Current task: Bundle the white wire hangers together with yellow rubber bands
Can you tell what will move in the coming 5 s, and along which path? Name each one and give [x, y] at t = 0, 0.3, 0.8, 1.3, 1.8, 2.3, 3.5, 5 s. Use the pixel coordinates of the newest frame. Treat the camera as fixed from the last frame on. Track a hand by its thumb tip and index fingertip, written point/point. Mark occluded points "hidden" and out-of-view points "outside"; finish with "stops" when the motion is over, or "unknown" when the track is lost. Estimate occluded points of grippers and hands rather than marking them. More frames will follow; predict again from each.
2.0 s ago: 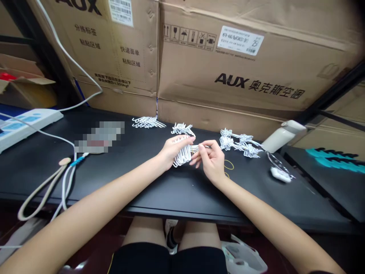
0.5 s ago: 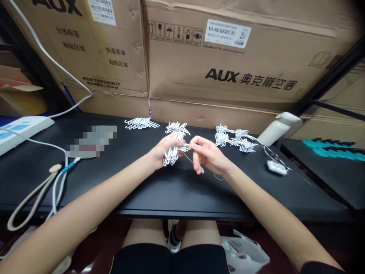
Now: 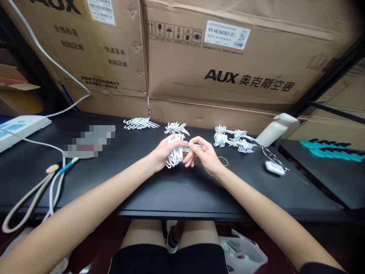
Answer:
thick bundle of white wire hangers: [176, 151] [174, 152] [171, 150] [175, 152] [178, 153] [180, 153] [187, 156] [190, 157]
yellow rubber band: [188, 148] [185, 149] [188, 159] [191, 142] [191, 144] [194, 140] [193, 143] hidden
left hand: [188, 144]/[184, 140] [186, 144]/[182, 142] [184, 145]/[178, 141] [186, 149]/[186, 141] [188, 151]/[188, 141] [192, 157]/[189, 141] [194, 161]/[191, 147] [191, 167]/[188, 156]
right hand: [190, 144]/[189, 147] [189, 145]/[188, 148] [207, 150]/[189, 152] [198, 137]/[197, 140] [199, 138]/[196, 133] [195, 146]/[196, 132] [187, 159]/[184, 138] [186, 165]/[184, 158]

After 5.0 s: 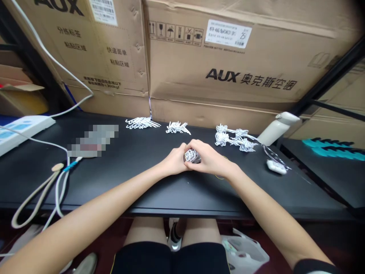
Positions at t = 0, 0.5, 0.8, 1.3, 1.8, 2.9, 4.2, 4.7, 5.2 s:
thick bundle of white wire hangers: [192, 156] [192, 148] [188, 142] [189, 143] [188, 143] [182, 145] [204, 124] [202, 130] [202, 130]
left hand: [193, 166]/[190, 155] [196, 155]/[194, 152] [195, 148]/[194, 142] [193, 143]/[193, 139] [190, 142]/[193, 137] [188, 146]/[190, 143] [176, 128]/[177, 132] [177, 131]/[178, 134] [179, 135]/[178, 138]
right hand: [188, 163]/[186, 157] [198, 140]/[200, 133] [196, 146]/[194, 143] [198, 141]/[198, 135] [193, 144]/[193, 133] [192, 148]/[189, 145] [210, 121]/[211, 124] [211, 128]/[210, 130] [173, 135]/[172, 121]

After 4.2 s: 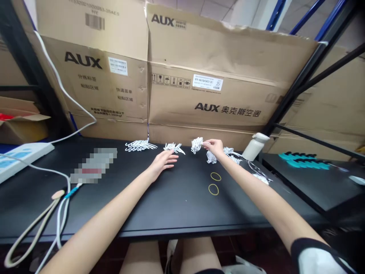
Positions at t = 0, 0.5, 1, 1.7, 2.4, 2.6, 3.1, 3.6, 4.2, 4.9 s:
loose pile of white wire hangers: [174, 148] [174, 148] [169, 149] [169, 152] [166, 160] [169, 159] [174, 159] [174, 163] [175, 164] [177, 166]
left hand: [175, 150]/[175, 153] [175, 153]/[176, 155] [177, 156]/[176, 158] [177, 158]/[175, 159] [155, 151]/[155, 150] [160, 152]/[159, 150] [175, 169]/[179, 160] [173, 167]/[175, 165] [176, 168]/[173, 166] [180, 176]/[181, 165]
right hand: [202, 143]/[203, 144] [204, 148]/[203, 149] [170, 156]/[169, 144] [171, 161]/[170, 146] [165, 168]/[165, 155] [179, 153]/[180, 141] [181, 161]/[179, 162] [181, 165]/[182, 168] [185, 167]/[185, 169] [188, 168]/[186, 170]

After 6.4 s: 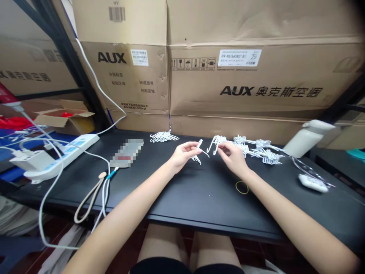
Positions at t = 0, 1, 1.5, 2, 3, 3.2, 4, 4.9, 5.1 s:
small bunch of white wire hangers: [208, 147] [201, 143] [201, 148] [199, 150] [201, 150] [202, 149] [200, 153] [205, 147] [203, 148]
smartphone with lanyard: [127, 153] [127, 153] [127, 153] [127, 153] [127, 153] [127, 153] [127, 153] [127, 153] [134, 143]
left hand: [201, 152]/[199, 145] [196, 140]/[194, 143] [194, 142]/[194, 142] [202, 149]/[201, 149] [203, 149]/[204, 148] [202, 148]/[202, 143] [204, 150]/[205, 148] [193, 139]/[191, 133] [153, 153]/[143, 138]
right hand: [218, 149]/[217, 150] [216, 149]/[218, 149] [208, 155]/[210, 158] [202, 160]/[205, 163] [204, 158]/[204, 159] [205, 157]/[205, 159] [204, 160]/[203, 161] [208, 156]/[207, 157] [207, 157]/[206, 158]

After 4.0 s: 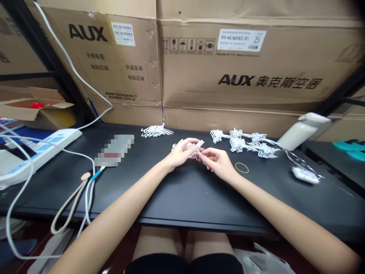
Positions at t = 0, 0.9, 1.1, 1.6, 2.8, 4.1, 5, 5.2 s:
small bunch of white wire hangers: [197, 148] [202, 143] [199, 144] [200, 143] [202, 155] [195, 155] stops
smartphone with lanyard: [115, 151] [115, 151] [122, 139] [124, 154] [115, 156] stops
left hand: [201, 145]/[202, 143] [189, 134]/[186, 127] [144, 149]/[132, 133] [130, 164]/[111, 145] [191, 205]/[185, 188] [153, 165]/[146, 153] [201, 153]/[200, 148] [201, 155]/[202, 152]
right hand: [201, 156]/[200, 158] [205, 152]/[204, 153] [204, 153]/[203, 154] [204, 152]/[203, 153] [204, 165]/[203, 161] stops

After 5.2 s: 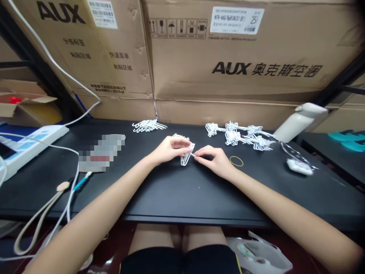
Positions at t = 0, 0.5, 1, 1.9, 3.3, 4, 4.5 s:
small bunch of white wire hangers: [188, 153] [178, 135] [171, 135] [182, 155] [191, 151] [189, 154] [189, 154]
left hand: [193, 150]/[194, 147] [180, 134]/[181, 129] [173, 128]/[176, 129] [186, 156]/[188, 153] [189, 145]/[191, 136] [197, 148]/[196, 139] [196, 148]/[196, 142]
right hand: [196, 159]/[194, 159] [200, 145]/[196, 146] [187, 144]/[189, 148] [197, 148]/[197, 150] [205, 147]/[204, 148] [198, 155]/[197, 157] [196, 156]/[195, 159]

